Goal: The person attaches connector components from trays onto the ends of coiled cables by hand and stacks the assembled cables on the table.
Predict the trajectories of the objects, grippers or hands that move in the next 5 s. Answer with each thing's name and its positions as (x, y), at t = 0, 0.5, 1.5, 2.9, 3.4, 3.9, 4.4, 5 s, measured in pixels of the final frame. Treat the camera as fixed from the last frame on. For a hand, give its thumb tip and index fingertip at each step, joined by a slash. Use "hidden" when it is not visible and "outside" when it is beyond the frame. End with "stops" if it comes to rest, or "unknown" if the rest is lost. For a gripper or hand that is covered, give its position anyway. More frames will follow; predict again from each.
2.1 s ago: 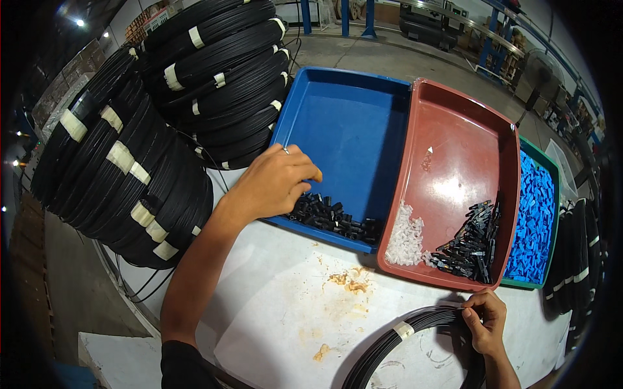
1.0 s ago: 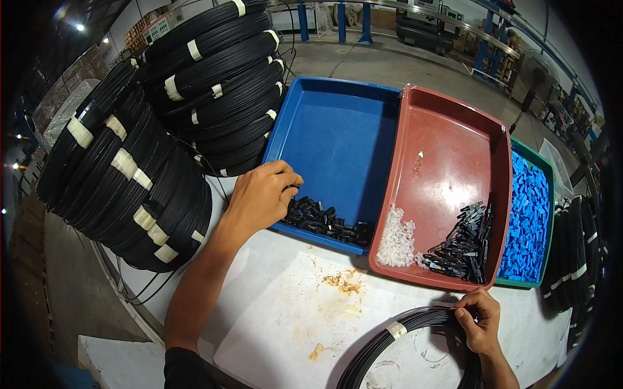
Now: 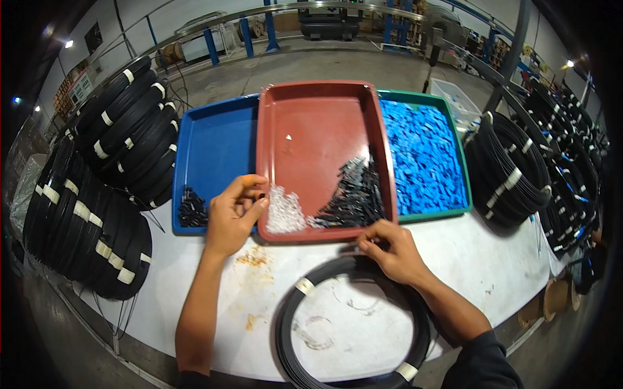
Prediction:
coiled black cable: (284, 326) (284, 333) (285, 330) (285, 332) (286, 332) (286, 332) (285, 353) (319, 313)
small black connector cap: (264, 195) (342, 240) (353, 252) (358, 258) (355, 259) (362, 255) hidden hidden
left hand: (267, 203)/(264, 187) (347, 248)/(336, 236) (351, 259)/(347, 250) (352, 264)/(352, 253) (351, 259)/(348, 253) (353, 261)/(349, 254) (349, 271)/(350, 265) (221, 211)/(221, 203)
right hand: (363, 244)/(363, 242) (374, 240)/(375, 237) (373, 251)/(374, 248) (363, 262)/(367, 252) (363, 264)/(360, 253) (368, 260)/(365, 249) (372, 261)/(371, 259) (386, 264)/(381, 255)

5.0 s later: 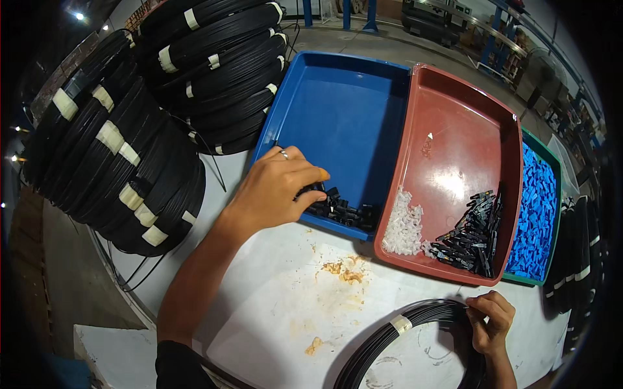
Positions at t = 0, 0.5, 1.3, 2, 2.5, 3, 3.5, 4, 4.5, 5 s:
coiled black cable: (380, 340) (380, 338) (350, 349) (379, 336) (343, 358) (348, 365) (359, 369) stops
small black connector cap: hidden hidden hidden (323, 190) (392, 197) (458, 280) (458, 298) (461, 304) stops
left hand: (316, 189)/(319, 180) (319, 184)/(326, 179) (317, 197)/(321, 191) (323, 202)/(327, 193) (393, 212)/(390, 197) (454, 288)/(456, 275) (452, 302)/(456, 293) (452, 308)/(458, 301) (451, 310)/(454, 306) (454, 299)/(457, 292)
right hand: (468, 312)/(470, 304) (464, 310)/(467, 301) (459, 305)/(461, 297) (465, 306)/(466, 297) (469, 297)/(471, 291) (474, 294)/(473, 292) (469, 304)/(474, 298) (461, 309)/(473, 296) (457, 315)/(465, 305) (458, 313)/(462, 307)

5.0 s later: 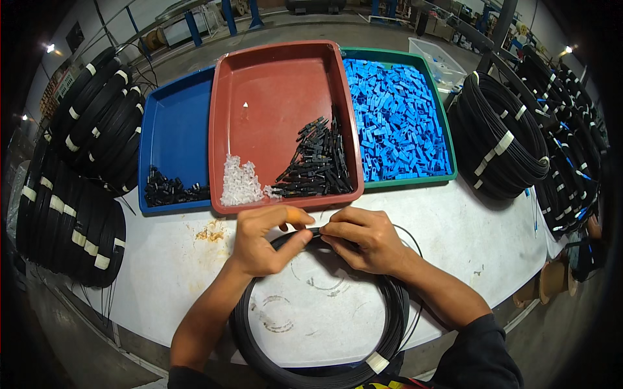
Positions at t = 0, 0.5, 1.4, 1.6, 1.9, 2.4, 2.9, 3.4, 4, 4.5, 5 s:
long black connector body: hidden (294, 166) (304, 209) (307, 216) (305, 228) (303, 229) (321, 233) (323, 235) (321, 235) (307, 235) (319, 232)
left hand: (305, 227)/(304, 220) (289, 176)/(289, 163) (301, 223)/(307, 195) (303, 228)/(311, 205) (305, 238)/(304, 217) (306, 236)/(296, 209) (311, 245)/(310, 238) (314, 247)/(311, 241) (317, 249)/(311, 238) (314, 241)/(300, 214) (309, 239)/(297, 237)
right hand: (328, 241)/(325, 233) (328, 246)/(327, 239) (332, 233)/(326, 226) (334, 233)/(328, 224) (337, 230)/(329, 222) (338, 230)/(330, 222) (336, 234)/(332, 227) (333, 236)/(331, 230) (334, 236)/(331, 229) (333, 236)/(331, 230) (331, 240)/(326, 226)

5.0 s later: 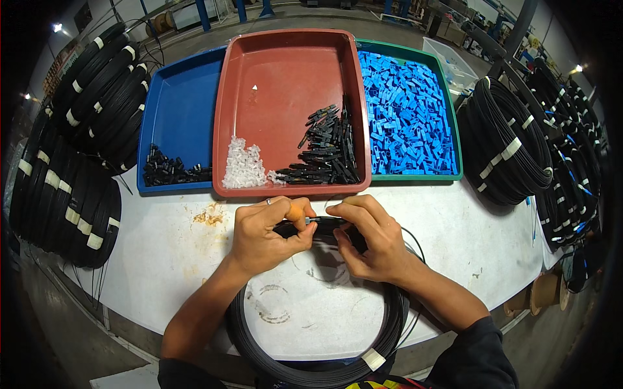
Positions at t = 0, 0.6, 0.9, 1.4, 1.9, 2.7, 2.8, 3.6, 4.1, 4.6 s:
long black connector body: (324, 221) (321, 225) (321, 221) (322, 224) (323, 227) (322, 229) (323, 230) (325, 232) (327, 235) (333, 235)
left hand: (313, 227)/(301, 224) (313, 232)/(303, 231) (313, 230)/(299, 228) (316, 231)/(305, 225) (315, 235)/(309, 230) (315, 226)/(307, 221) (316, 227)/(309, 222) (317, 234)/(310, 226) (321, 242)/(316, 237) (328, 241)/(324, 232)
right hand: (336, 230)/(333, 215) (334, 234)/(335, 224) (337, 235)/(333, 222) (335, 230)/(334, 221) (337, 234)/(332, 224) (333, 244)/(333, 230) (334, 245)/(333, 232) (333, 243)/(335, 234) (345, 239)/(342, 235) (352, 240)/(346, 239)

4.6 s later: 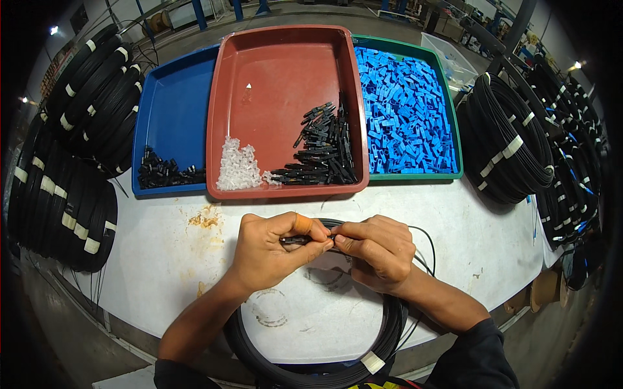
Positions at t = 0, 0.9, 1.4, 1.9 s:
coiled black cable: (233, 319) (238, 328) (251, 323) (254, 323)
long black connector body: (331, 237) (320, 222) hidden hidden
long black connector body: (295, 239) (283, 219) (297, 188) (256, 206)
left hand: (325, 244)/(321, 234) (301, 221)/(301, 216) (294, 189)/(300, 188) (288, 232)/(257, 215)
right hand: (351, 242)/(344, 242) (344, 227)/(345, 220) (337, 236)/(314, 232) (290, 228)/(296, 215)

